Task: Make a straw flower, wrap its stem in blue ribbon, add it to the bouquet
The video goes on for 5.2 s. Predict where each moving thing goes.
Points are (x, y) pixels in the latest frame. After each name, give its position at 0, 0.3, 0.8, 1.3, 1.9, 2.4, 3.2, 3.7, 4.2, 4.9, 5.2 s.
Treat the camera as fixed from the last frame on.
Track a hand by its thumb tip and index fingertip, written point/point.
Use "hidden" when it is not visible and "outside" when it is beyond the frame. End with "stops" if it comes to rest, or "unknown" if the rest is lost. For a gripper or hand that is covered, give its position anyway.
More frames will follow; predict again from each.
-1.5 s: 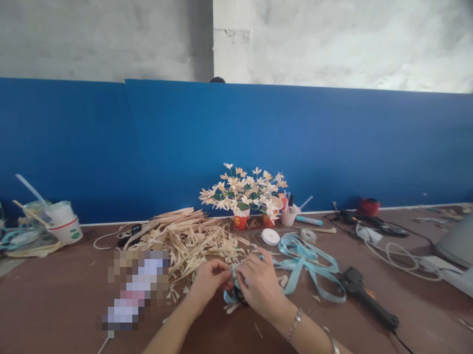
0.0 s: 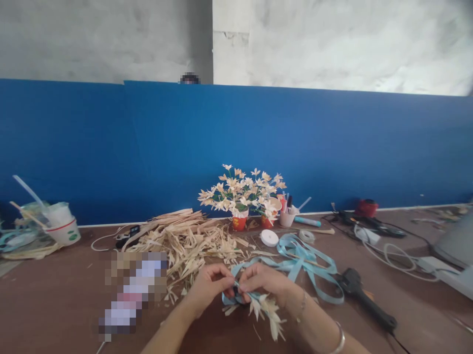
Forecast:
straw flower sprig with blue-wrapped stem: (261, 305) (248, 299) (257, 318) (240, 295) (254, 319) (238, 293) (238, 292) (259, 316) (250, 313) (241, 326) (237, 330)
left hand: (236, 279)/(233, 284) (234, 274)/(230, 280) (234, 280)/(230, 286) (234, 274)/(230, 280) (232, 279)/(229, 283) (231, 276)/(228, 277) (233, 277)/(230, 277) (232, 282)/(230, 282) (229, 276)/(227, 280) (229, 283)/(228, 287) (230, 292)/(229, 295)
right hand: (240, 288)/(242, 296) (238, 283)/(237, 287) (237, 291)/(236, 299) (237, 280)/(237, 286) (235, 291)/(235, 300) (238, 279)/(237, 287) (237, 280)/(236, 289) (235, 289)/(233, 296) (232, 277)/(233, 280) (236, 273)/(235, 270) (232, 299)/(225, 297)

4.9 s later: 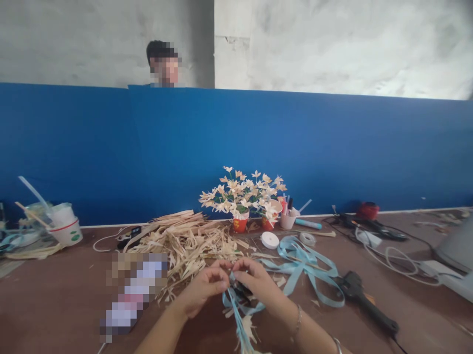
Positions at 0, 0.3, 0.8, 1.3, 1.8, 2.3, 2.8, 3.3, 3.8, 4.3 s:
straw flower sprig with blue-wrapped stem: (242, 327) (237, 331) (226, 322) (228, 326) (222, 322) (221, 297) (224, 287) (223, 282) stops
left hand: (229, 285)/(229, 288) (230, 293)/(230, 296) (227, 320)/(230, 314) (221, 303)/(221, 299) (217, 287)/(218, 284) (229, 272)/(232, 265) (221, 267)/(228, 262) (221, 269)/(225, 267) stops
right hand: (236, 275)/(235, 272) (232, 300)/(225, 298) (229, 324)/(225, 316) (222, 310)/(220, 307) (216, 294)/(220, 291) (225, 264)/(228, 271) (226, 263)/(225, 270) (228, 268)/(225, 275) (337, 286)/(329, 279) (372, 300)/(373, 297)

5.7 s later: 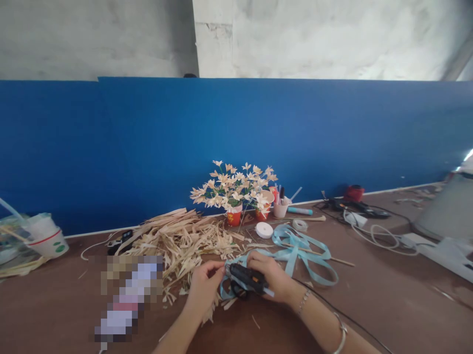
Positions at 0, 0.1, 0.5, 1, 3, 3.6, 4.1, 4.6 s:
straw flower sprig with blue-wrapped stem: (213, 301) (213, 301) (213, 301) (213, 301) hidden (223, 277) (222, 277) (218, 275)
black hot glue gun: (250, 278) (250, 278) (251, 275) (251, 277) (345, 268) (350, 274) stops
right hand: (255, 287)/(251, 281) (254, 285)/(252, 280) (255, 284)/(254, 279) (255, 286)/(253, 280) (351, 273)/(347, 268) (226, 265)/(225, 268) stops

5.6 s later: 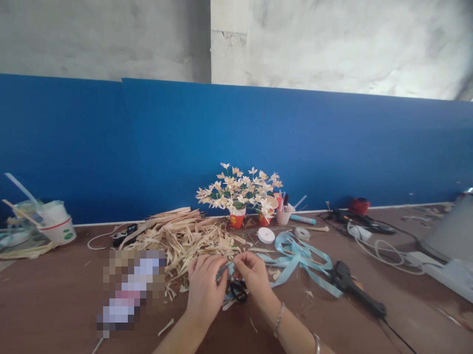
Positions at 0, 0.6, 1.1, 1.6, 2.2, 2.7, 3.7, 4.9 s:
straw flower sprig with blue-wrapped stem: (222, 274) (223, 276) (220, 274) (217, 277) (211, 290) (214, 290) (227, 288) (232, 293)
black scissors: (237, 289) (237, 289) (237, 289) (237, 289) (238, 285) (251, 282) (236, 273) (226, 279)
left hand: (224, 269)/(228, 263) (223, 269)/(230, 265) (217, 263)/(222, 260) (217, 261)/(221, 258) (216, 258)/(218, 255) (219, 259)/(218, 256) (215, 255)/(213, 257) (216, 260)/(216, 260)
right hand: (233, 257)/(236, 265) (227, 261)/(229, 269) (242, 253)/(239, 251) (245, 272)/(239, 272) (250, 287)/(238, 278) (253, 297)/(242, 281) (232, 281)/(226, 266) (221, 293)/(220, 279)

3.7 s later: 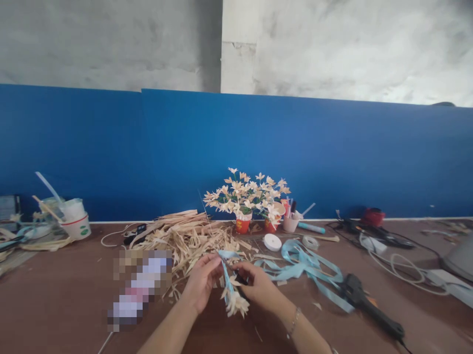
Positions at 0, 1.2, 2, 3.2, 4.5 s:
straw flower sprig with blue-wrapped stem: (232, 293) (237, 298) (243, 294) (245, 293) (246, 303)
black scissors: (241, 278) (231, 283) (225, 277) (227, 278) (233, 280)
left hand: (221, 259)/(219, 260) (222, 263)/(222, 263) (219, 266)/(225, 261) (221, 268)/(218, 266) (223, 274)/(221, 273)
right hand: (237, 287)/(231, 270) (227, 297)/(225, 283) (230, 297)/(224, 287) (231, 294)/(225, 281) (230, 297)/(226, 281)

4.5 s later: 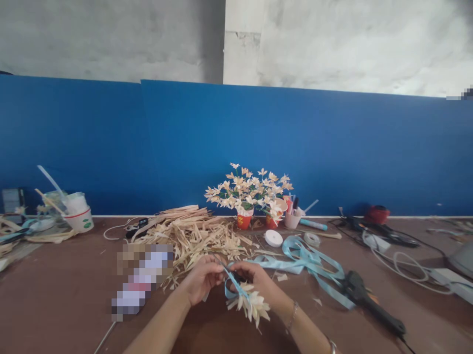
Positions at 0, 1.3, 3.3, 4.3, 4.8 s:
straw flower sprig with blue-wrapped stem: (247, 298) (228, 291) (166, 293) (182, 279) (182, 279)
black scissors: (234, 275) (245, 264) hidden (245, 273) (247, 278)
left hand: (224, 269)/(222, 268) (216, 258)/(215, 253) (221, 265)/(225, 267) (239, 280)/(243, 280) (263, 322)/(270, 319)
right hand: (231, 291)/(227, 275) (240, 269)/(238, 264) unknown

